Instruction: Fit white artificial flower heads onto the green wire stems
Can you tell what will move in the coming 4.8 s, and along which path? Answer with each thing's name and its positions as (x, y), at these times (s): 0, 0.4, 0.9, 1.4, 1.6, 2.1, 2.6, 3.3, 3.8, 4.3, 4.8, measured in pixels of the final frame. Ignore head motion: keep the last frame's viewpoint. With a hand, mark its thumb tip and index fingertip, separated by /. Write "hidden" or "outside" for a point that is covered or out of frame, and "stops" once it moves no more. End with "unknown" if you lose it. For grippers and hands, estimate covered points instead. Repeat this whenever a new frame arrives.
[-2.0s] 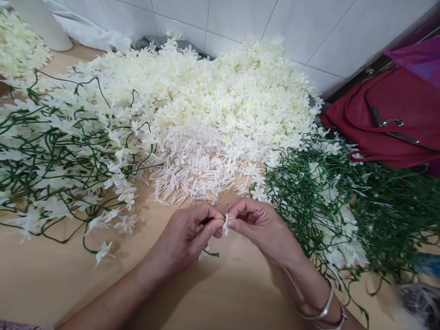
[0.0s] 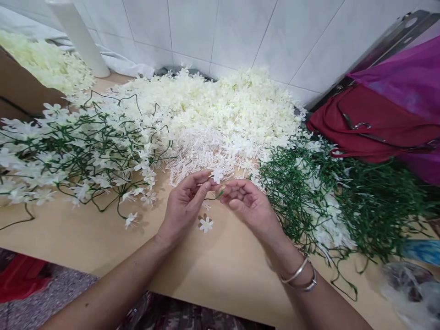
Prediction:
green wire stem with a white blossom: (215, 194) (216, 200) (216, 193) (225, 175) (232, 191) (200, 177) (205, 191) (212, 209) stops
white flower head: (206, 224) (206, 224) (206, 224) (206, 224) hidden hidden hidden hidden (229, 167) (229, 163) (208, 209)
white plastic stamen: (206, 207) (206, 207) (206, 207) (206, 207) (206, 207) (205, 206) (259, 177) (260, 176) (236, 173) (251, 168) (248, 166)
left hand: (214, 183)/(211, 175) (217, 186)/(215, 176) (210, 181)/(202, 174) (209, 183)/(208, 177) (222, 199)/(232, 193) (198, 185)/(207, 177) (225, 208)/(230, 210) (245, 171)/(247, 172) (229, 165)/(226, 162) (228, 163)/(226, 162) (226, 158)/(228, 156)
right hand: (229, 201)/(228, 188) (222, 203)/(225, 198) (236, 186)/(239, 184) (239, 187)/(247, 187) (234, 195)/(242, 196) (201, 230)/(204, 223) (264, 176)/(262, 174) (262, 176)/(262, 174) (239, 179)/(233, 173) (253, 167)/(254, 167) (249, 169)/(249, 171)

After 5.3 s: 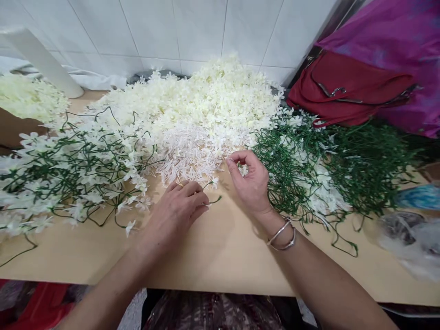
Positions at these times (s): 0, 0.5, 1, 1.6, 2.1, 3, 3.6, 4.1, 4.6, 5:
white flower head: (193, 193) (188, 183) (197, 186) (191, 193) (194, 194) (196, 193) (192, 188) (188, 189) (190, 190) (191, 190)
white plastic stamen: (228, 159) (203, 184) (208, 185) (204, 193) hidden hidden hidden hidden hidden hidden
left hand: (205, 204)/(207, 206) (182, 182)/(182, 184) (192, 184)/(192, 185) (197, 197)/(200, 197) (193, 200)/(192, 194) (187, 199)/(192, 198) (186, 191)/(189, 195) (181, 188)/(184, 193) (185, 190)/(189, 192) (186, 191)/(188, 192)
right hand: (230, 160)/(230, 162) (201, 187)/(204, 189) (202, 186)/(203, 190) (200, 194)/(190, 187) (196, 194)/(197, 197) (193, 193)/(197, 193) (194, 191)/(201, 190) (194, 192)/(194, 195) stops

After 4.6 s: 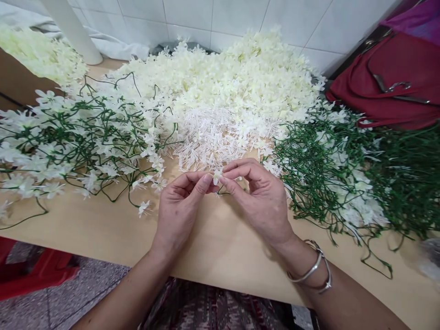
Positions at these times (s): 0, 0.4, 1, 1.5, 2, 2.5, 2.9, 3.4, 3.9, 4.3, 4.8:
green wire stem with a white blossom: (221, 192) (221, 192) (221, 192) (221, 192) (246, 189) (246, 189) (233, 211) (195, 177) (209, 183) (213, 186) (207, 189)
white flower head: (217, 176) (218, 176) (223, 176) (263, 150) (260, 154) (263, 150) (260, 153) (212, 196) (226, 178) (227, 179) (218, 186)
left hand: (211, 175)/(213, 179) (212, 177)/(213, 178) (215, 179)/(217, 181) (228, 193)/(230, 186) (242, 189)/(236, 196) (242, 205)/(246, 211) (243, 211)/(250, 213) (201, 178)/(204, 172) (213, 185)/(218, 183) (215, 186)/(222, 184) (212, 186)/(216, 191)
right hand: (223, 178)/(224, 181) (222, 179)/(222, 183) (221, 180)/(224, 173) (256, 151)/(266, 154) (259, 148)/(267, 150) (260, 148)/(268, 150) (257, 149)/(264, 151) (214, 200)/(220, 197) (225, 179)/(227, 179) (227, 178)/(227, 179) (218, 185)/(222, 186)

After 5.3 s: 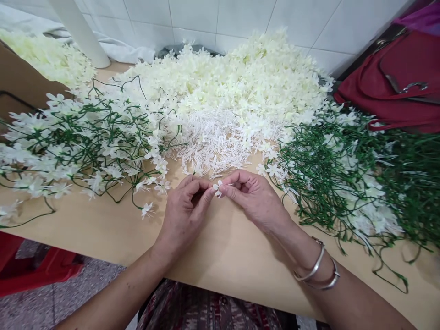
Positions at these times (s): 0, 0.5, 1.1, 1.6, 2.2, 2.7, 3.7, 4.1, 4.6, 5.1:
green wire stem with a white blossom: (208, 189) (212, 186) (214, 190) (213, 190) (195, 173) hidden hidden hidden hidden hidden
white flower head: (217, 188) (222, 183) (220, 188) (219, 189) (205, 170) hidden hidden hidden hidden hidden
white flower head: hidden hidden hidden hidden hidden hidden hidden hidden (227, 167) (236, 169)
white plastic stamen: hidden hidden hidden hidden hidden hidden (232, 174) (216, 161) (210, 164) hidden
left hand: (213, 188)/(217, 194) (213, 189)/(219, 192) (215, 191)/(217, 196) (214, 190)/(216, 196) (192, 176)/(198, 178) (155, 159)/(136, 101) (232, 173)/(233, 170) (218, 161)/(210, 165) (226, 163)/(214, 162) (238, 175)/(231, 171)
right hand: (218, 187)/(222, 189) (224, 186)/(224, 179) (219, 188)/(225, 191) (216, 187)/(222, 192) (224, 182)/(224, 176) (219, 194)/(217, 191) (233, 174)/(231, 173) (223, 188)/(220, 188) (234, 173)/(235, 171) (234, 174)/(242, 165)

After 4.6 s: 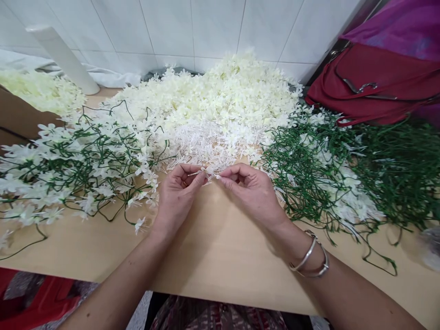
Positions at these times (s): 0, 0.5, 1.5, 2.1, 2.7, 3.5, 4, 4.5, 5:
white flower head: (212, 174) (221, 175) (221, 176) (220, 175) (223, 173) (267, 149) (213, 196) (212, 195) (210, 192)
left hand: (209, 171)/(200, 171) (222, 181)/(217, 178) (220, 179)/(219, 179) (218, 180)/(215, 177) (223, 182)/(222, 179) (216, 165)/(216, 157) (216, 143)/(217, 148) (204, 137)/(209, 137) (219, 146)/(232, 145)
right hand: (219, 179)/(221, 177) (219, 180)/(226, 171) (221, 178)/(222, 177) (219, 176)/(223, 178) (222, 173)/(225, 174) (265, 147)/(267, 147) (218, 193)/(218, 198) stops

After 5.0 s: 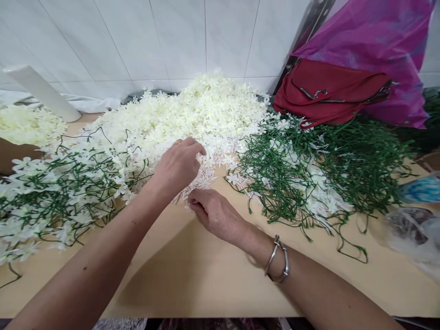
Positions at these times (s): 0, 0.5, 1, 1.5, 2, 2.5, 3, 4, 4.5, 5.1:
white flower head: (188, 205) (189, 204) (189, 203) (210, 176) (197, 191) (195, 195) (193, 194) (196, 194) (195, 194) (201, 205)
green wire stem: (234, 188) (234, 188) (192, 163) (179, 210) (177, 218) (184, 223) (183, 224) (181, 222) (181, 221) (181, 214)
left hand: (194, 160)/(207, 158) (230, 172)/(228, 175) (195, 125)/(195, 118) (193, 187)/(193, 186) (192, 193)/(192, 191) (192, 196)/(191, 197) (192, 196)/(191, 197) (191, 195)/(192, 199) (189, 194)/(191, 199) (178, 188)/(179, 184)
right hand: (194, 204)/(194, 211) (194, 203)/(191, 211) (196, 203)/(195, 208) (208, 175)/(212, 173) (195, 191)/(201, 188) (190, 195)/(198, 192) (189, 194)/(197, 192) (193, 193)/(197, 192) (192, 193)/(195, 193) (208, 174)/(212, 177)

